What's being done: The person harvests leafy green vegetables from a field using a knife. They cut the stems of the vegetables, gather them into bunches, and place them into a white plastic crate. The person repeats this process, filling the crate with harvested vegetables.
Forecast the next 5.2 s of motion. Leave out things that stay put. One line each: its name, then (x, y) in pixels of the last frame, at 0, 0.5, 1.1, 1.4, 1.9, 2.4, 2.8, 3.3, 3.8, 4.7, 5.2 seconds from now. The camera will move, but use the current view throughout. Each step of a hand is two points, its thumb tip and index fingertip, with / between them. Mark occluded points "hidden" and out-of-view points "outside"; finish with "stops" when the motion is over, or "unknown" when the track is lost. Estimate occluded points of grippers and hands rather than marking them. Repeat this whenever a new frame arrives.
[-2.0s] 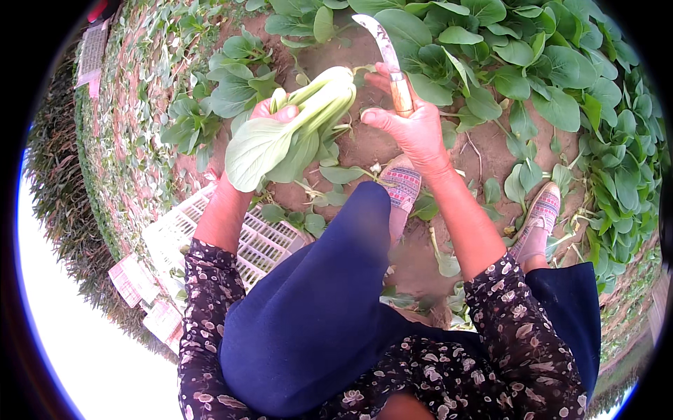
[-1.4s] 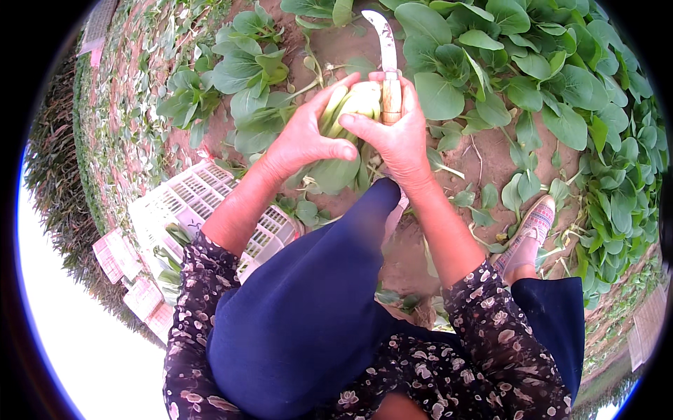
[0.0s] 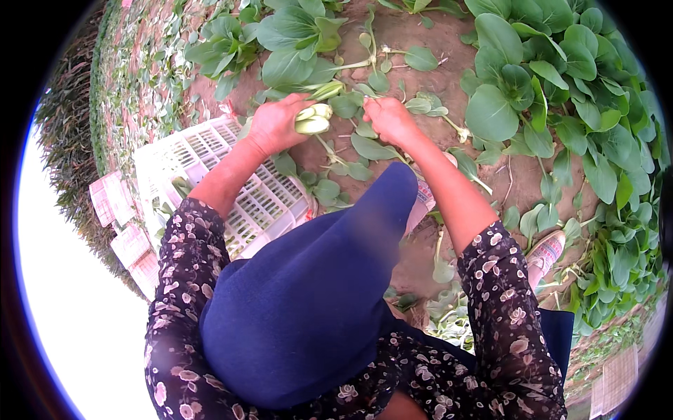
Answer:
curved harvesting knife: (363, 96) (362, 101) (404, 71) (412, 68) (386, 55) (372, 64) (352, 54) (347, 50) (354, 68) (96, 99) (135, 256)
bunch of bok choy: (300, 119) (300, 118) (324, 137) (328, 135) (339, 133) (310, 62) (298, 67) (296, 63) (293, 59) (197, 226) (208, 310)
left hand: (309, 129)/(314, 105) (311, 130)/(314, 105) (341, 151)/(349, 113) (336, 150)/(337, 122) (350, 133)/(358, 103) (311, 68)/(320, 57) (298, 74)/(302, 66) (297, 72)/(297, 60) (298, 79)/(299, 52) (163, 238)/(156, 153) (172, 316)/(163, 272)
right hand: (365, 100)/(370, 123) (356, 105)/(362, 125) (391, 91)/(386, 96) (397, 92)/(392, 92) (366, 85)/(369, 89) (368, 74)/(376, 85) (348, 60)/(356, 72) (344, 58)/(344, 77) (346, 78)/(354, 91) (155, 194)/(205, 134) (176, 294)/(166, 252)

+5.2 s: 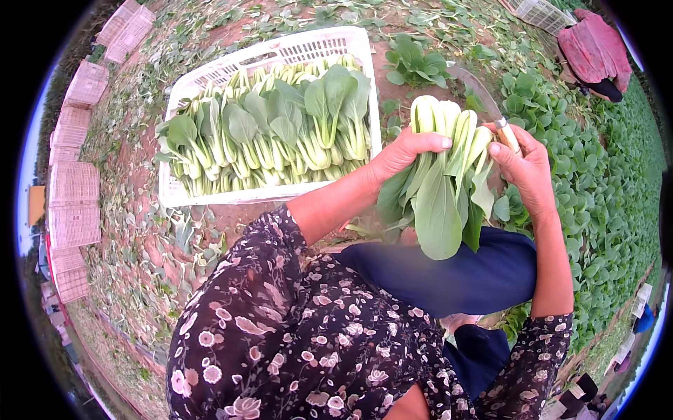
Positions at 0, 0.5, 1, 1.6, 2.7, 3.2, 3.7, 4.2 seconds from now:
curved harvesting knife: (495, 113) (485, 132) (515, 127) (505, 115) (483, 156) (433, 113) (424, 93) (419, 90)
bunch of bok choy: (442, 168) (418, 201) (342, 68) (337, 75) (373, 57) stops
bunch of bok choy: hidden hidden hidden hidden (453, 61) (412, 57) (405, 73) (402, 73)
left hand: (448, 139)/(464, 123) (424, 171)/(455, 170) (335, 36)/(349, 43) (348, 48)/(344, 50) (411, 54)/(412, 41) (409, 79)/(413, 72) (401, 77)/(403, 73) (396, 75)/(399, 72)
right hand: (490, 146)/(489, 130) (485, 169)/(484, 166) (511, 157)/(507, 154) (505, 147)/(502, 142) (476, 165)/(478, 173) (431, 117)/(430, 125) (422, 95)/(420, 104) (416, 94)/(412, 105)

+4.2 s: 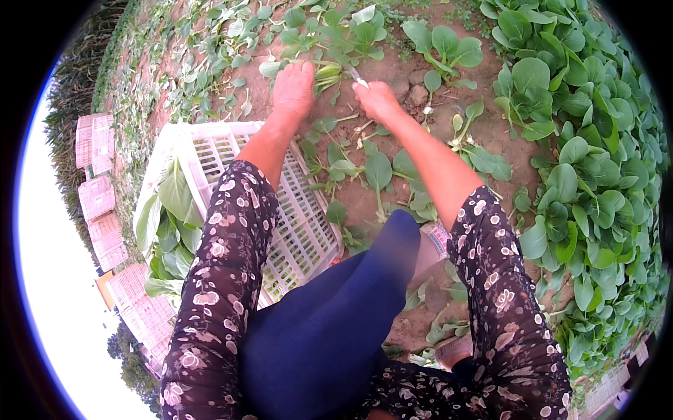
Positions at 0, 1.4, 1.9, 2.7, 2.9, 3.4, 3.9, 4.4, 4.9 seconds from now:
curved harvesting knife: (354, 75) (372, 87) (468, 87) (468, 113) (458, 98) (446, 92) (440, 90) (493, 119) (512, 150)
bunch of bok choy: (310, 75) (296, 69) (431, 126) (425, 81) (411, 89) (399, 93) (406, 82) (435, 140) (471, 180)
left hand: (308, 78)/(309, 72) (304, 76)/(289, 69) (442, 149)/(438, 113) (410, 79)/(421, 74) (397, 91)/(408, 83) (387, 96)/(396, 86) (411, 93)/(412, 79) (444, 133)/(446, 135) (471, 192)/(474, 174)
right hand: (351, 85)/(358, 99) (365, 107)/(380, 112) (444, 115)/(448, 110) (465, 122)/(462, 131) (456, 106)/(455, 116) (442, 99)/(441, 113) (437, 100)/(435, 110) (476, 137)/(474, 134) (501, 170)/(487, 173)

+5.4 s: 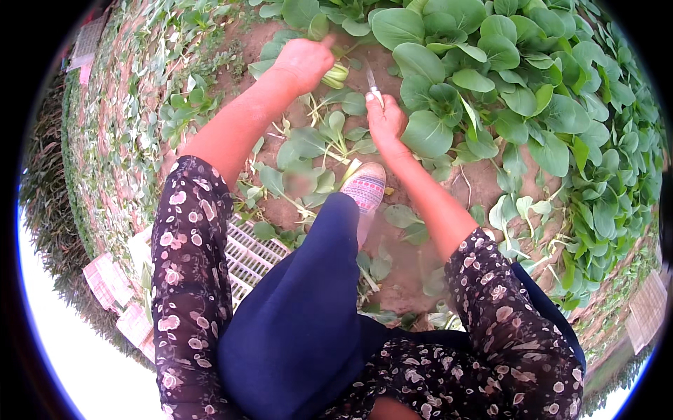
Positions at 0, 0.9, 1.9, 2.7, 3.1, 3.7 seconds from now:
curved harvesting knife: (372, 84) (360, 74) (523, 187) (525, 185) (524, 190) (496, 157)
bunch of bok choy: (324, 72) (323, 67) (437, 227) (464, 210) (476, 224) (445, 115)
left hand: (315, 68)/(317, 66) (319, 81)/(313, 66) (465, 237)/(473, 206) (482, 216)/(486, 193) (479, 245)/(486, 227) (438, 113)/(441, 107)
right hand: (369, 95)/(373, 103) (352, 84)/(357, 96) (507, 229)/(516, 231) (506, 217)/(508, 211) (517, 217)/(507, 219) (493, 177)/(489, 179)

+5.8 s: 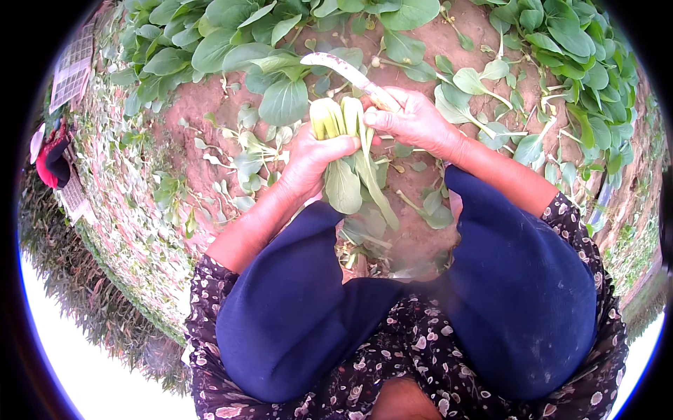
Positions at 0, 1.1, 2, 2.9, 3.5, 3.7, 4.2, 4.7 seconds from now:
curved harvesting knife: (355, 78) (341, 86) (340, 80) (188, 10) (121, 300) (153, 354) (191, 370) (167, 344)
bunch of bok choy: (342, 147) (282, 97) (288, 103) (198, 194) (235, 330) (245, 347) (245, 366) (207, 359)
left hand: (356, 141)/(358, 112) (290, 98)/(288, 75) (296, 103)/(288, 82) (182, 200)/(170, 148) (225, 341)/(207, 321) (235, 364)/(214, 344) (238, 379)/(221, 360) (197, 369)/(190, 358)
right hand: (368, 111)/(368, 111) (345, 111)/(355, 108) (337, 98)/(344, 110) (242, 71)/(246, 31) (162, 314)/(145, 273) (185, 362)/(171, 333) (216, 373)/(212, 357) (192, 346)/(191, 333)

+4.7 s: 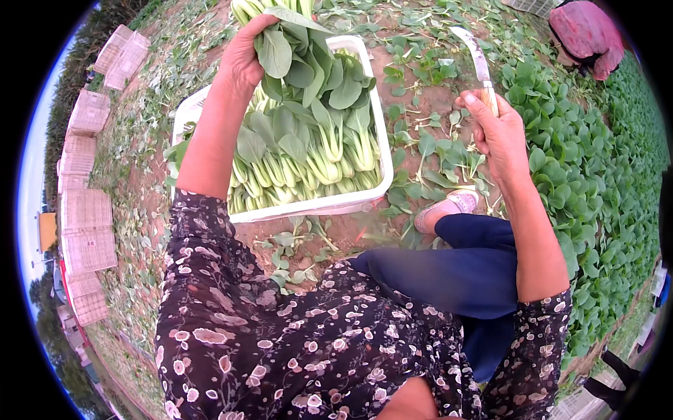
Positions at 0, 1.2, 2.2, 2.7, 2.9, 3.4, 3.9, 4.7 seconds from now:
curved harvesting knife: (482, 69) (469, 110) (353, 145) (387, 134) (447, 125) (565, 139) (574, 316) (533, 311)
white plastic crate of greens: (284, 136) (284, 136) (286, 144) (301, 151) (343, 147) (432, 124) (428, 114) (508, 142)
bunch of bok choy: (286, 44) (320, 77) (298, 76) (298, 76) (298, 76) (298, 76) (298, 76) hidden
left hand: (281, 19)/(296, 17) (313, 54)/(290, 50) (171, 186)/(172, 188) (191, 231)/(193, 222) (213, 220)/(218, 208) (295, 158)/(298, 154) (374, 199)/(371, 181) (509, 253)/(507, 246)
right hand: (470, 98)/(465, 99) (459, 135)/(460, 135) (379, 168)/(374, 157) (413, 157)/(406, 146) (468, 151)/(461, 139) (557, 166)/(562, 161) (558, 324)/(559, 324) (525, 323)/(526, 322)

